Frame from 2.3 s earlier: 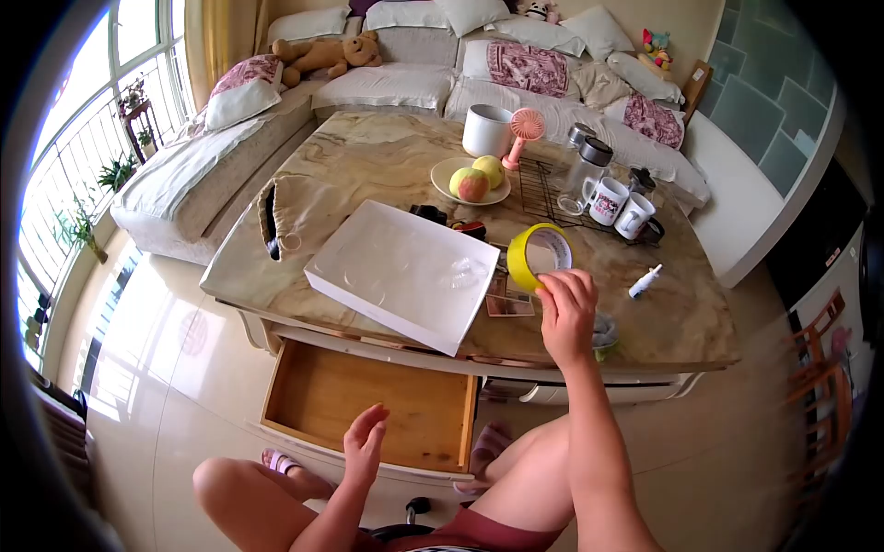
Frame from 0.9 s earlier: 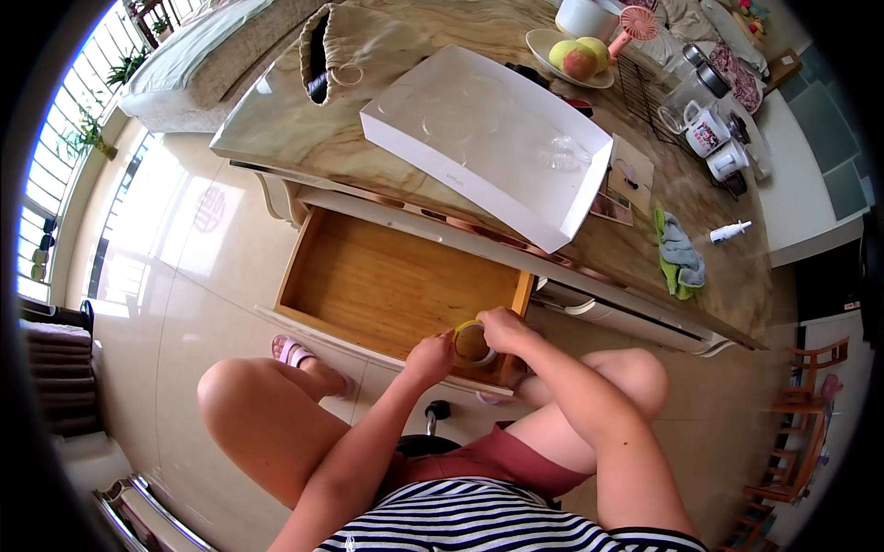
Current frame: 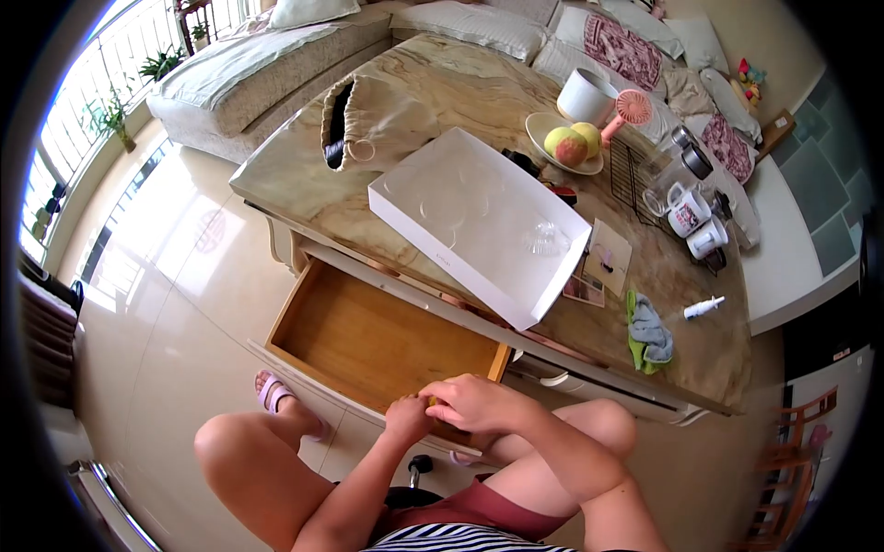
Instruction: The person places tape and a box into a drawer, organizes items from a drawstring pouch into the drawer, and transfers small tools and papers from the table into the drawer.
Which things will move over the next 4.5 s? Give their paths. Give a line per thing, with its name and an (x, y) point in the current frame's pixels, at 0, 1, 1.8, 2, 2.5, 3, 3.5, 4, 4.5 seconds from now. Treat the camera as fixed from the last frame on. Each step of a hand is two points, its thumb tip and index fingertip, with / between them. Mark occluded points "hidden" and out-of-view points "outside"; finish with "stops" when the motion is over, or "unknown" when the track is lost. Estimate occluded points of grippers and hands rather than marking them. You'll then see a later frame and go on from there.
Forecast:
shallow white box: (479, 225) (478, 244) (481, 249) (481, 268) (398, 313) (363, 346) (368, 340) (365, 319) (363, 317)
left hand: (428, 412)/(425, 404) (424, 298)/(434, 285) (422, 268)/(425, 266) (403, 264)/(410, 263) (304, 365)/(305, 349) (305, 372)/(306, 366) (322, 355)/(319, 345) (328, 340)/(322, 323) (331, 347)/(324, 332)
right hand: (435, 411)/(430, 394) (495, 368)/(502, 357) (545, 330)/(522, 331) (557, 349)/(535, 340) (498, 404)/(489, 367) (425, 396)/(429, 387) (416, 386)/(413, 389) (409, 363)/(405, 360) (406, 356)/(406, 354)

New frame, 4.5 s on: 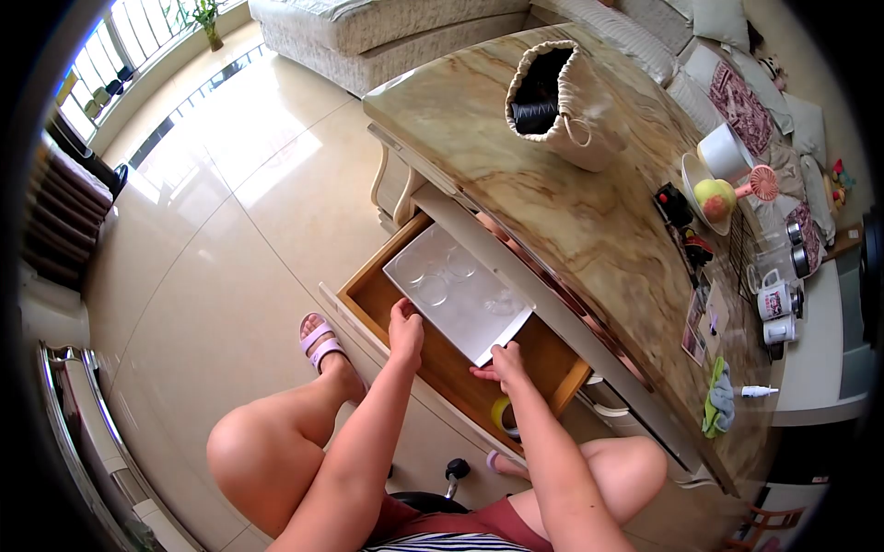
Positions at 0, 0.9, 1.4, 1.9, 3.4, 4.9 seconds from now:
shallow white box: (457, 294) (450, 285) (461, 290) (504, 302) stops
crumpled clear plastic piece: (497, 305) (497, 305) (497, 305) hidden (465, 317) (565, 111)
left hand: (416, 318)/(410, 298) (421, 325)/(413, 295) (421, 324)/(410, 293) (436, 334)/(415, 306) (471, 339)/(462, 317) (558, 105)/(562, 95)
right hand: (492, 350)/(489, 346) (487, 334)/(483, 338) (487, 335)/(483, 339) (502, 356)/(500, 350) (464, 323)/(468, 316) (614, 165)/(621, 153)

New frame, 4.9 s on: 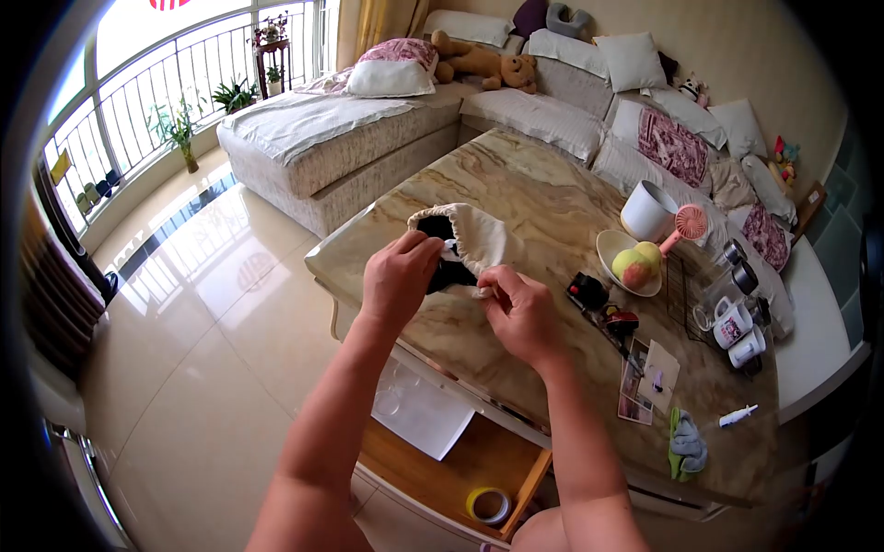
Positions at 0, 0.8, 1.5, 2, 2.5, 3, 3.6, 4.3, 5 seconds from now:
cream drawstring pouch: (461, 248) (488, 260) (463, 262) (485, 255) (495, 256) (496, 263) (498, 262) (493, 266) (499, 278)
crumpled clear plastic piece: (450, 250) (474, 243) hidden hidden hidden hidden hidden hidden hidden
left hand: (436, 251)/(437, 242) (444, 252)/(425, 229) (439, 237)/(433, 221) (452, 248)/(450, 226) (448, 244)/(449, 230) (432, 245)/(430, 240) (397, 236)/(393, 241) (352, 213)/(362, 223) (483, 257)/(504, 229)
right hand: (486, 292)/(488, 281) (534, 275)/(549, 271) (459, 315)/(464, 281) (505, 295)/(498, 268) (514, 304)/(528, 253) (538, 307)/(541, 256) (587, 263)/(586, 253) (601, 276)/(604, 280) (538, 267)/(518, 250)

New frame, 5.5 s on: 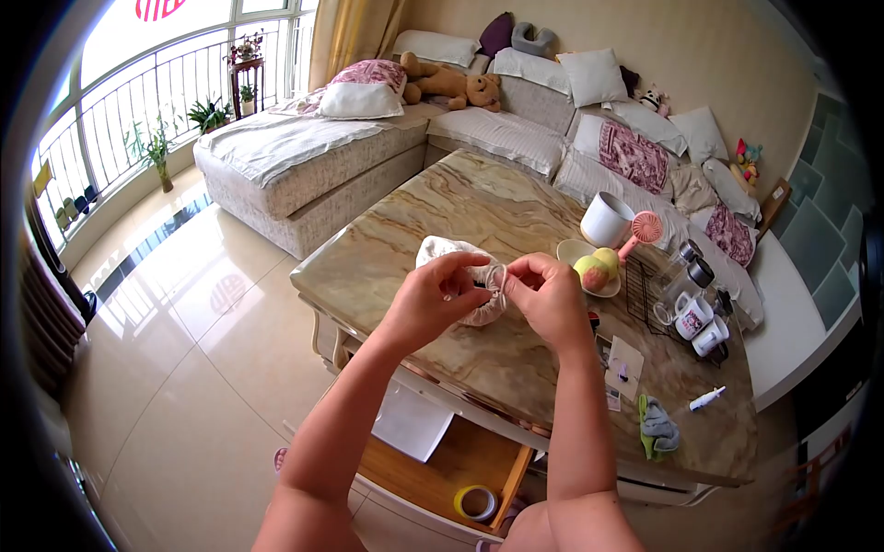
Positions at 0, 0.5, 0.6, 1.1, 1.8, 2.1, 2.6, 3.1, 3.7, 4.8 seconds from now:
left hand: (479, 292)/(485, 261) (471, 291)/(477, 268) (474, 294)/(479, 271) (464, 297)/(463, 301) (386, 255)/(399, 261) (460, 280)/(461, 242) (460, 294)/(462, 251) (461, 304)/(469, 261) (468, 308)/(474, 257) (475, 298)/(476, 260)
right hand: (502, 276)/(505, 277) (485, 293)/(489, 295) (479, 295)/(483, 296) (501, 288)/(505, 286) (564, 266)/(555, 267) (501, 278)/(487, 260) (479, 303)/(485, 305) (499, 274)/(498, 283) (487, 276)/(472, 287) (474, 282)/(490, 266)

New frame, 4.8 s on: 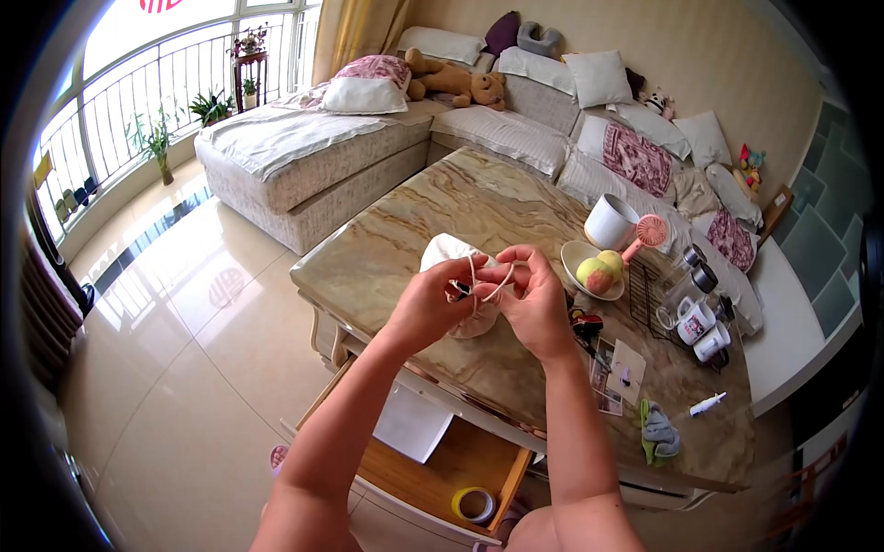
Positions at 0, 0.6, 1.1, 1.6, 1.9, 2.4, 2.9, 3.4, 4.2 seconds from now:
cream drawstring pouch: (460, 283) (461, 287) (461, 289) (455, 278) (451, 299) (472, 350) (456, 457) (472, 461) (476, 459)
left hand: (481, 299)/(483, 261) (417, 293)/(428, 288) (385, 317)/(396, 298) (405, 339)/(406, 320) (424, 314)/(444, 331) (408, 361)/(440, 350) (400, 453)/(419, 428) (453, 463)/(441, 461) (470, 479)/(468, 450)
right hand: (481, 283)/(498, 267) (530, 285)/(532, 275) (503, 294)/(513, 263) (454, 320)/(464, 277) (455, 355)/(458, 323) (501, 383)/(504, 345) (501, 452)/(492, 432) (490, 448)/(484, 446) (495, 451)/(498, 456)

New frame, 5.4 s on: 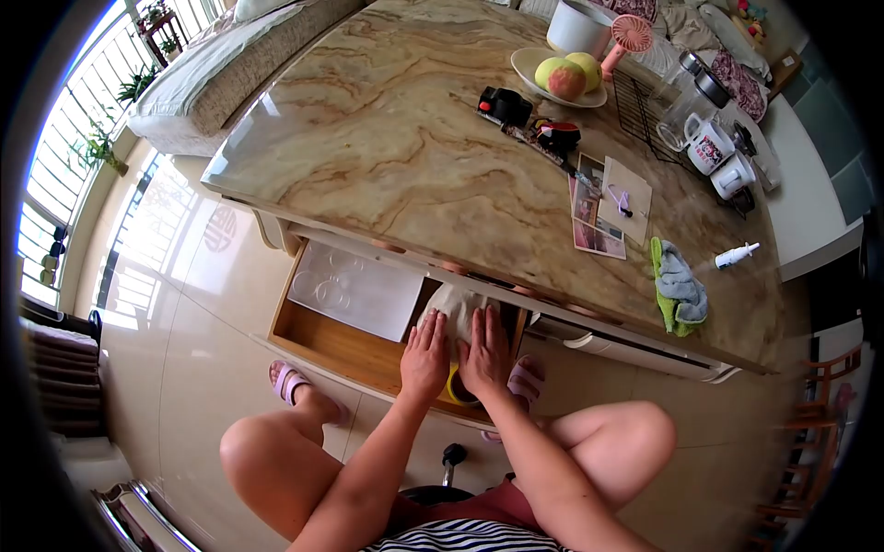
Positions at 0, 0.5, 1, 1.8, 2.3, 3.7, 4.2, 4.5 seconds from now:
cream drawstring pouch: (460, 316) (457, 315) (461, 315) (463, 300) (459, 296) (455, 326) (455, 322) (443, 332)
wooden drawer: (392, 334) (392, 334) (392, 334) (397, 311) (399, 304) (393, 335) stops
left hand: (448, 342)/(443, 316) (435, 341)/(436, 320) (376, 381)/(336, 368) (390, 343)/(392, 344) (407, 331)/(396, 337) (392, 383)/(375, 381) (386, 381)/(334, 371) (408, 365)/(373, 338)
right hand: (463, 341)/(481, 311) (467, 340)/(478, 310) (435, 345)/(443, 311) (422, 365)/(422, 344) (425, 348)/(441, 306) (404, 412)/(411, 383) (478, 309)/(500, 306) (459, 327)/(468, 332)

